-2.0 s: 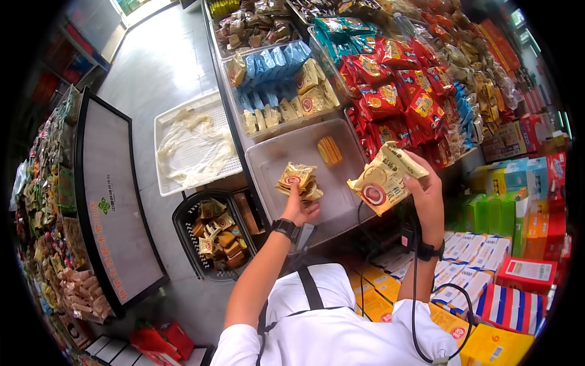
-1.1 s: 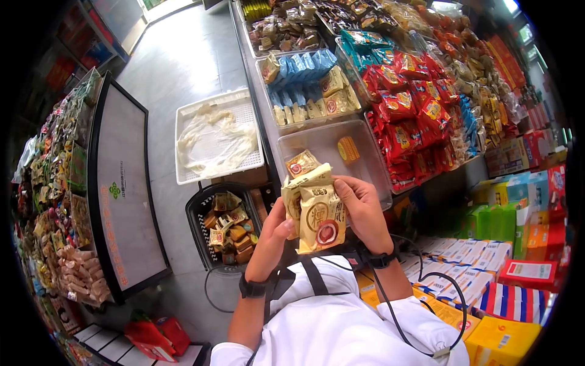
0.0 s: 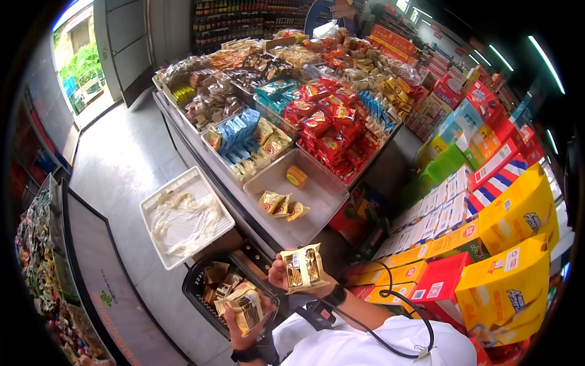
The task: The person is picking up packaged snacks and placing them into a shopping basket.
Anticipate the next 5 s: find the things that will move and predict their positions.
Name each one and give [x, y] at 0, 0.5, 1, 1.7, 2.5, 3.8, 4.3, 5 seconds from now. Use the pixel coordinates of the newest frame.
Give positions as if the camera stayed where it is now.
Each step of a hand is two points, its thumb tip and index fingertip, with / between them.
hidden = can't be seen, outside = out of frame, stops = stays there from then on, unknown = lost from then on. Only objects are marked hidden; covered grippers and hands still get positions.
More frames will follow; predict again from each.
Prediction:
gold snack packet: [303, 268] [302, 286] [302, 304] [264, 285] [281, 240] [272, 218] [271, 217] [256, 286]
gold snack packet: [243, 308] [258, 308] [260, 324] [236, 313] [260, 266] [259, 247] [257, 250] [246, 290]
pair of gold snack packets: [285, 207] [285, 207] [285, 207] [285, 207] [276, 208] [290, 195] stops
left hand: [221, 304]/[246, 284] [236, 307]/[264, 283] [235, 322]/[270, 297] [214, 320]/[236, 283] [241, 271]/[248, 240] [240, 260]/[241, 224] [239, 263]/[237, 226] [234, 286]/[238, 275]
right hand: [287, 247]/[282, 254] [287, 253]/[266, 260] [289, 267]/[278, 270] [278, 270]/[265, 257] [280, 195]/[278, 187] [320, 165]/[287, 182] [320, 164]/[286, 182] [306, 168]/[273, 186]

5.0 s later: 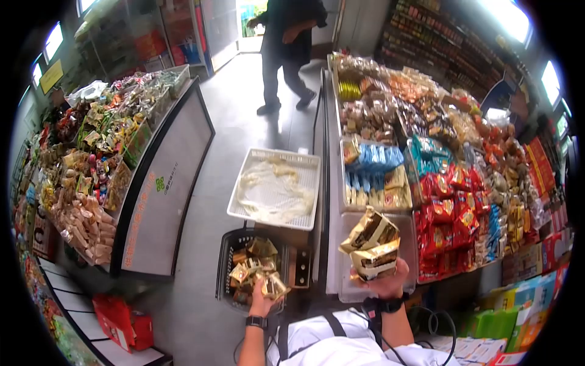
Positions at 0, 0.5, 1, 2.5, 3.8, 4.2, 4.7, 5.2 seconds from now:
gold snack packet: [276, 287] [263, 275] hidden hidden hidden hidden hidden hidden
gold snack packet: [266, 283] [252, 270] hidden hidden hidden hidden hidden hidden
pair of gold snack packets: [372, 244] [326, 252] [258, 278] [295, 275] [254, 272] [206, 283] [181, 289] [175, 297]
gold snack packet: hidden hidden [361, 264] [361, 264] [323, 247] [268, 259] [258, 262] [237, 276]
left hand: [261, 272]/[273, 266] [257, 269]/[256, 270] [242, 259]/[256, 254] [253, 273]/[276, 245] [209, 275]/[231, 235] [168, 287]/[187, 252] [149, 283]/[169, 256] [149, 288]/[171, 267]
right hand: [402, 249]/[364, 238] [357, 262]/[330, 246] [281, 275]/[266, 265] [358, 239]/[356, 242] [337, 245]/[319, 224] [303, 260]/[270, 234] [283, 259]/[261, 244] [250, 278]/[242, 265]

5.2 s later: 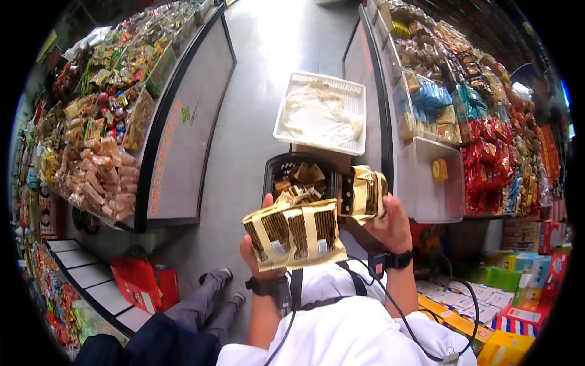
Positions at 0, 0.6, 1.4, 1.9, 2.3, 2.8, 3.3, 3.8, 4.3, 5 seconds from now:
pair of gold snack packets: [294, 235] [305, 227] [275, 250] [271, 255] [274, 256] [296, 240] [307, 229] hidden hidden hidden
gold snack packet: [365, 195] [355, 213] [344, 229] [329, 216] [337, 213] [315, 205] hidden hidden hidden hidden
left hand: [242, 234]/[267, 197] [266, 227]/[285, 193] [278, 264]/[278, 227] [272, 256]/[271, 239] [277, 252]/[278, 252] [294, 229]/[295, 240] [287, 238]/[288, 239] [293, 226]/[296, 227] [307, 250]/[307, 250] [316, 225]/[317, 226]
right hand: [387, 194]/[367, 183] [363, 211]/[353, 196] [349, 231]/[347, 206] [334, 207]/[330, 208] [330, 212]/[337, 209] [333, 226]/[334, 225] [377, 207]/[373, 211] [446, 151]/[442, 160] [448, 129]/[458, 129] [450, 114]/[455, 113]

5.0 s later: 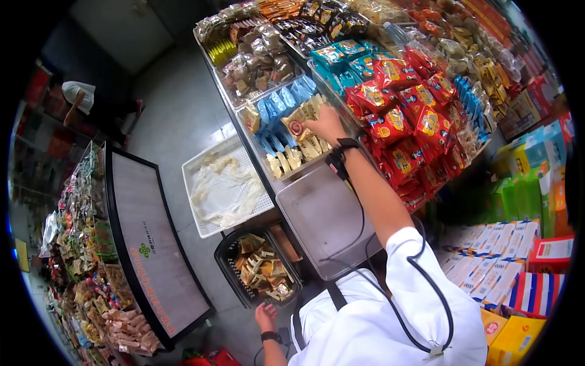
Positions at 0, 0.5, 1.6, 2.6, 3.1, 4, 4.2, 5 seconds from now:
bunch of gold snack packets: [308, 119] [310, 122] [278, 265] [310, 273] [322, 269] [315, 261] [326, 255] [286, 293]
left hand: [259, 304]/[263, 301] [268, 323]/[265, 322] [243, 275]/[266, 246] [288, 280]/[284, 257] [296, 277]/[292, 253] [297, 288]/[301, 266] [283, 310]/[274, 271] [275, 322]/[276, 305]
right hand: [308, 120]/[319, 108] [303, 127]/[314, 114] [304, 283]/[298, 269] [330, 259]/[308, 254] [348, 247]/[326, 243] [346, 259]/[335, 235] [360, 253]/[340, 229] [307, 276]/[283, 261]

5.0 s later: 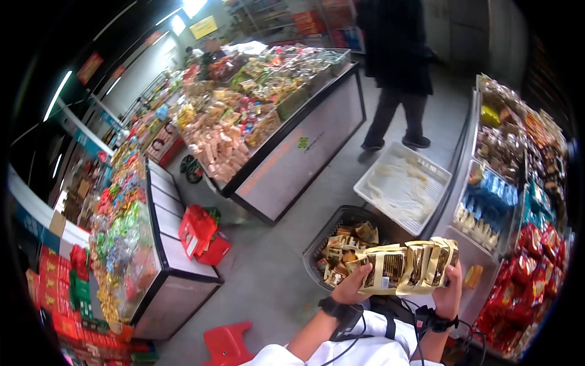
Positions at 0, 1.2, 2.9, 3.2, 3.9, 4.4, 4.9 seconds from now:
bunch of gold snack packets: [407, 267] [364, 228] hidden [453, 212] [403, 247] [373, 249] [374, 249]
left hand: [374, 272]/[386, 267] [341, 259]/[324, 221] unknown
right hand: [448, 265]/[443, 245] [380, 216]/[386, 189] unknown

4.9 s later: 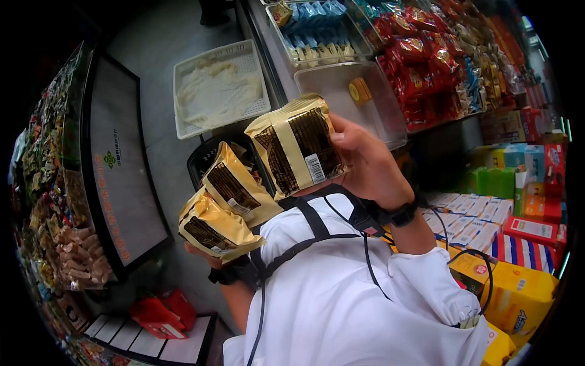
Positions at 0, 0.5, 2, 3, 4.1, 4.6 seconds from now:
bunch of gold snack packets: [265, 174] [267, 176] [231, 201] [223, 204] [235, 201] [235, 201]
left hand: [180, 240]/[197, 202] [178, 238]/[193, 206] [217, 208]/[220, 191] [224, 212]/[232, 208] [337, 225]/[346, 200] unknown
right hand: [338, 132]/[297, 114] [334, 135]/[293, 122] [297, 178]/[273, 148] [230, 187]/[230, 182] [168, 44]/[167, 48] unknown

